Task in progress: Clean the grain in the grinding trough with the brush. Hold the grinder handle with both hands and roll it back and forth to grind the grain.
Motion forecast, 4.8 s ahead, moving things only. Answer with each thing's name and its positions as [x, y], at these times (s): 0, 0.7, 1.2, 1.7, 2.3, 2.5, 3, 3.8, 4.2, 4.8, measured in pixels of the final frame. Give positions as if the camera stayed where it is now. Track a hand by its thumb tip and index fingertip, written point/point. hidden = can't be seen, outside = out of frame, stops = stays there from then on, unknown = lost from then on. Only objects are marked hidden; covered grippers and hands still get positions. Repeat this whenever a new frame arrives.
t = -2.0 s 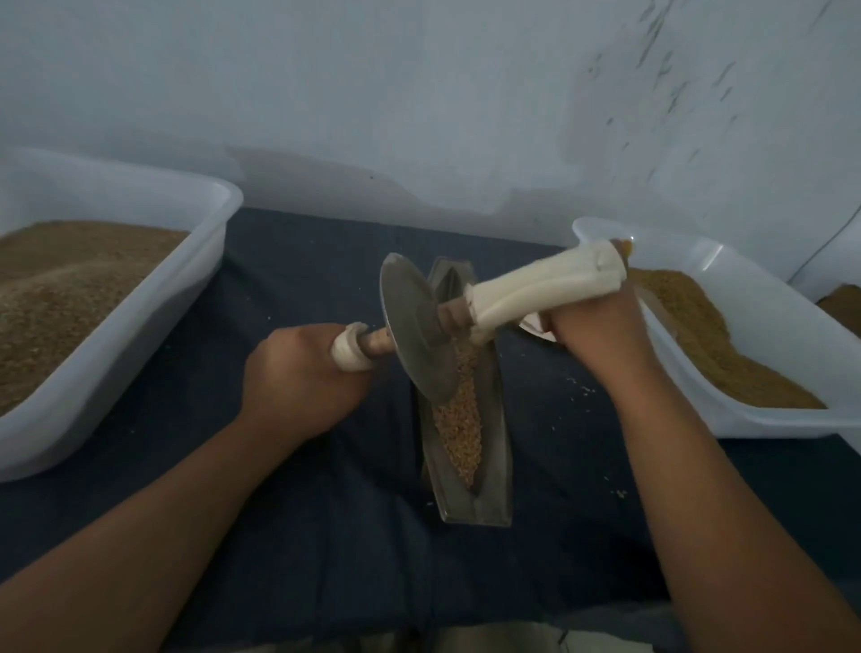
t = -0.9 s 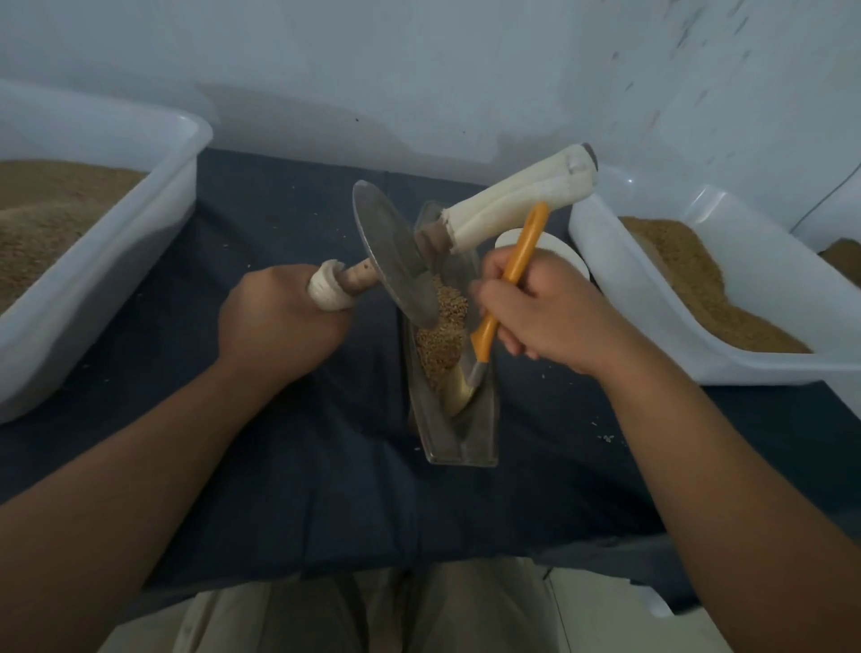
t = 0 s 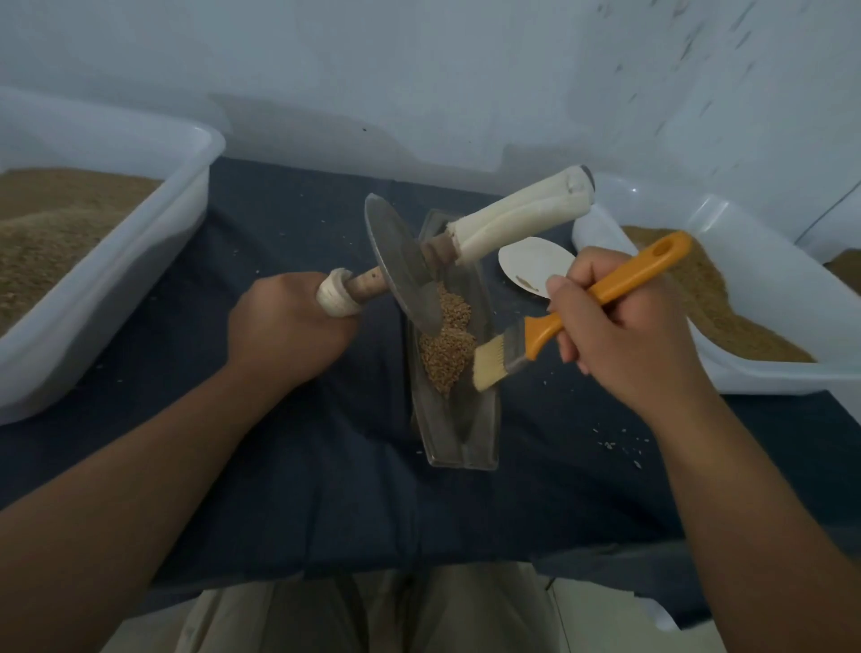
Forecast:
metal grinding wheel with white-wrapped handles: [406, 265] [428, 293] [444, 310] [456, 310] [455, 292] [455, 266] [455, 259] [457, 325] [459, 259] [455, 270]
orange-handled brush: [565, 318] [634, 351] stops
left hand: [352, 307]/[344, 305] [364, 302]/[338, 335] [383, 303]/[338, 334] [384, 289]/[354, 302] [381, 284]/[351, 289] [385, 263]/[364, 265] [389, 258]/[363, 257] [367, 329]/[339, 326] [393, 259]/[371, 253] [386, 266]/[363, 266]
right hand: [554, 275]/[567, 318] [615, 325]/[595, 285] [508, 318]/[510, 289] [501, 319]/[514, 319] [504, 299]/[520, 313] [504, 278]/[514, 289] [505, 269]/[514, 282] [533, 360]/[542, 360] [508, 269]/[523, 286] [509, 284]/[523, 299]

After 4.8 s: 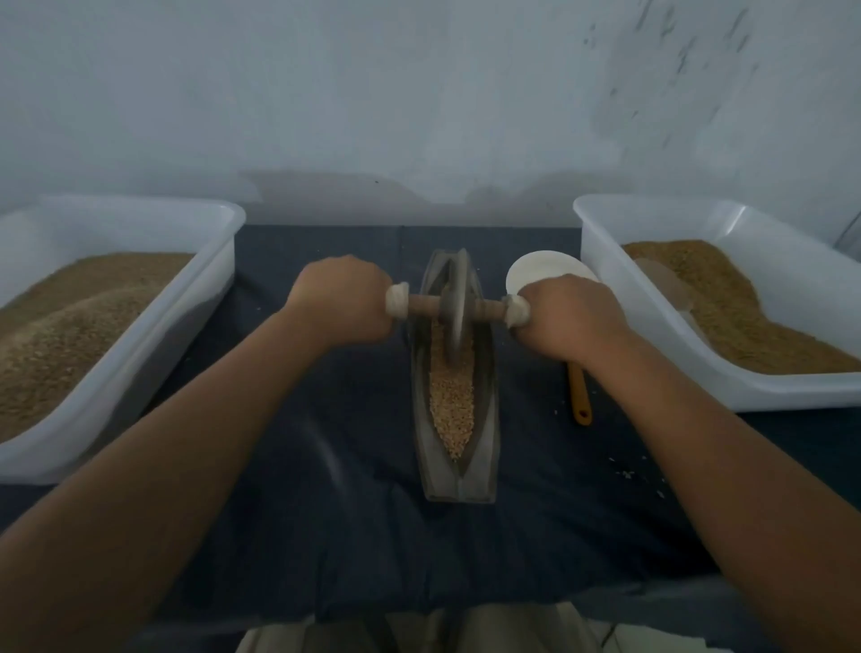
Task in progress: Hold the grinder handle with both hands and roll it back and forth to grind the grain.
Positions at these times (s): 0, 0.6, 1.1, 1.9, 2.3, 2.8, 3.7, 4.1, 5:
metal grinding wheel with white-wrapped handles: [457, 307] [456, 320] [458, 303] [465, 361] [458, 342] [465, 307] [459, 348] [445, 369] [462, 297]
left hand: [391, 310]/[369, 313] [389, 328]/[362, 333] [401, 314]/[368, 316] [376, 361]/[345, 360] [374, 356]/[354, 354] [394, 314]/[377, 311] [377, 357]/[352, 357] [368, 385]/[340, 385] [394, 302]/[376, 301]
right hand: [513, 315]/[529, 329] [519, 332]/[535, 341] [519, 310]/[534, 322] [541, 392]/[542, 395] [527, 359]/[538, 364] [516, 315]/[531, 329] [522, 358]/[544, 366] [530, 377]/[555, 382] [510, 299]/[528, 319]

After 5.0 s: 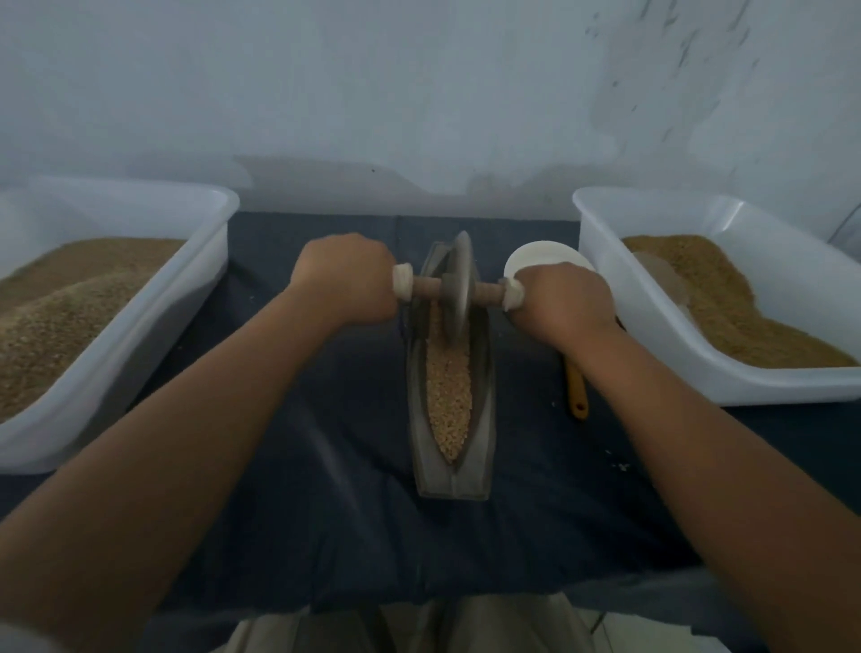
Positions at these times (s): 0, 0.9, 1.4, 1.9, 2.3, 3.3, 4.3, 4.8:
metal grinding wheel with white-wrapped handles: [460, 288] [459, 364] [460, 351] [449, 316] [462, 290] [460, 358] [465, 356] [447, 319]
left hand: [391, 292]/[372, 290] [364, 375]/[343, 371] [365, 363]/[346, 360] [377, 335]/[356, 332] [394, 293]/[370, 290] [369, 370]/[344, 368] [370, 358]/[348, 356] [378, 340]/[356, 343]
right hand: [507, 291]/[526, 311] [535, 386]/[545, 391] [529, 376]/[551, 383] [512, 321]/[530, 331] [517, 302]/[529, 315] [531, 379]/[554, 385] [535, 386]/[550, 392] [513, 313]/[529, 325]

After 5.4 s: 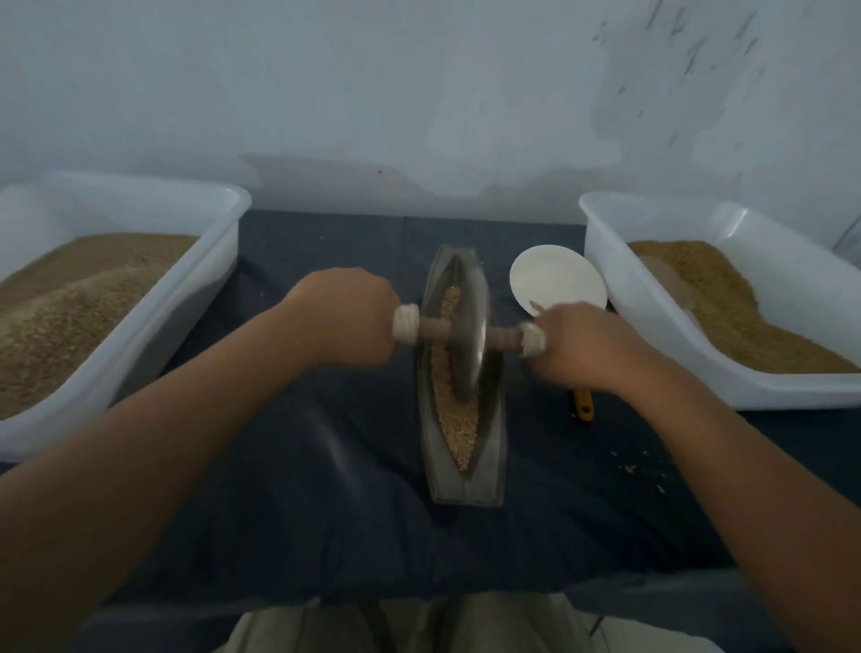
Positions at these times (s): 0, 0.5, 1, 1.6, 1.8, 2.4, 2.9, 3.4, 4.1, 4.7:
metal grinding wheel with white-wrapped handles: [471, 334] [465, 302] [464, 295] [462, 298] [474, 363] [467, 371] [465, 335] [472, 302] [478, 351] [468, 365]
left hand: [383, 339]/[368, 335] [395, 309]/[375, 308] [394, 305]/[375, 304] [396, 312]/[378, 311] [378, 370]/[355, 367] [383, 375]/[354, 377] [383, 353]/[365, 353] [400, 310]/[388, 308] [387, 353]/[372, 348] [375, 383]/[354, 378]
right hand: [530, 361]/[543, 368] [519, 310]/[533, 323] [519, 301]/[536, 317] [521, 299]/[534, 313] [540, 378]/[562, 389] [544, 379]/[576, 390] [529, 344]/[548, 352] [522, 307]/[538, 321] [534, 378]/[544, 385] [535, 375]/[565, 386]

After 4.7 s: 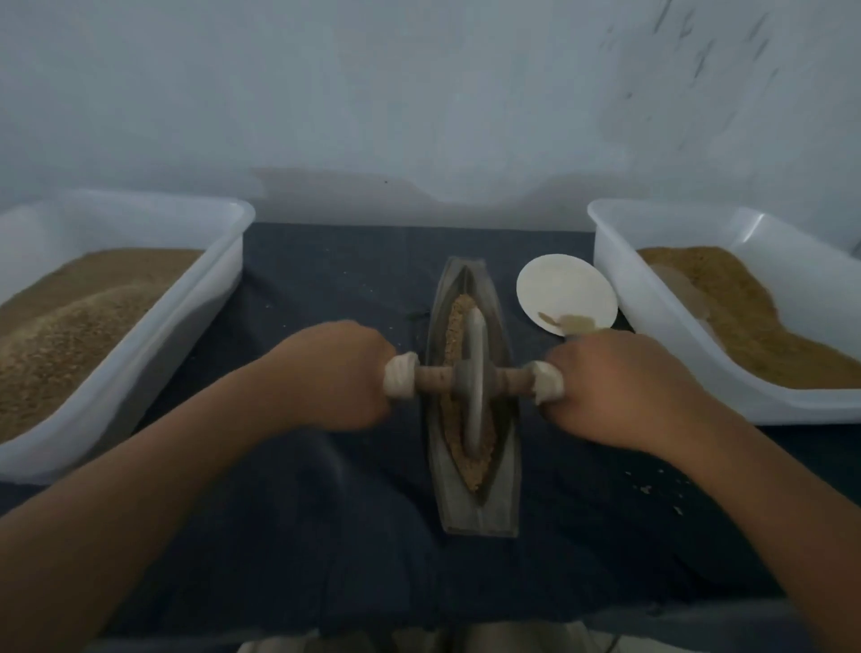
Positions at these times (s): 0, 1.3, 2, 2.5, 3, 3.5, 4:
metal grinding wheel with white-wrapped handles: [474, 380] [480, 354] [476, 310] [477, 343] [469, 374] [483, 373] [465, 336]
left hand: [378, 399]/[357, 395] [395, 359]/[373, 358] [405, 314]/[387, 310] [401, 344]/[374, 344] [385, 390]/[354, 392] [381, 380]/[364, 378] [388, 358]/[369, 357]
right hand: [544, 391]/[575, 402] [536, 369]/[559, 381] [521, 312]/[545, 333] [530, 352]/[553, 366] [538, 377]/[567, 388] [544, 389]/[536, 388] [528, 342]/[549, 347]

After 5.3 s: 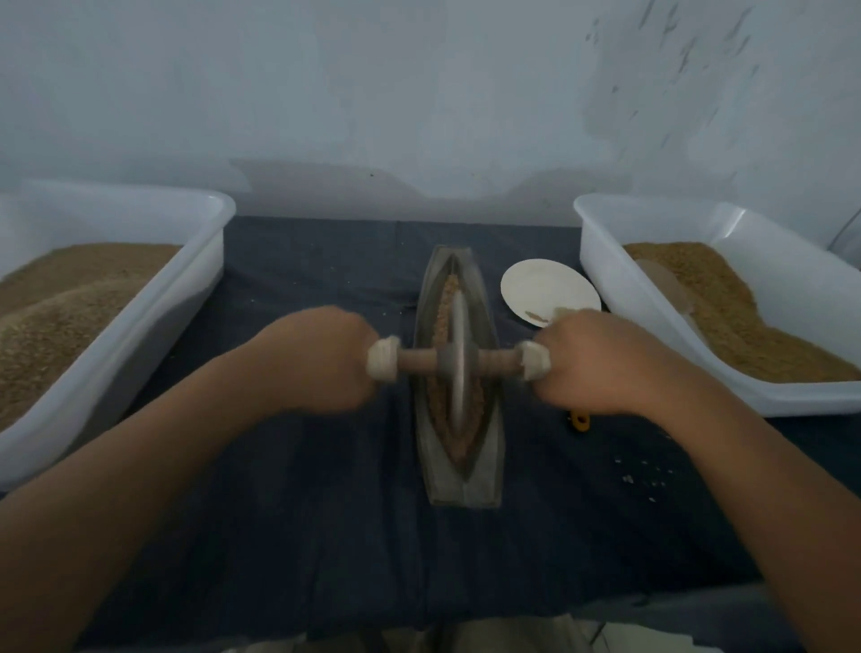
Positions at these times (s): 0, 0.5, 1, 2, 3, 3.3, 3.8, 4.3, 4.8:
metal grinding wheel with white-wrapped handles: [459, 361] [460, 341] [454, 320] [458, 302] [455, 348] [454, 352] [452, 319] [448, 306] [452, 301]
left hand: [363, 379]/[342, 379] [371, 356]/[354, 354] [380, 333]/[362, 333] [388, 303]/[366, 307] [378, 345]/[345, 355] [373, 356]/[344, 363] [379, 328]/[357, 337] [382, 315]/[358, 325] [381, 311]/[361, 314]
right hand: [538, 375]/[557, 383] [524, 341]/[546, 356] [516, 322]/[538, 335] [511, 314]/[529, 329] [520, 359]/[544, 369] [517, 357]/[545, 368] [514, 325]/[536, 338] [510, 304]/[534, 319] [508, 300]/[535, 320]

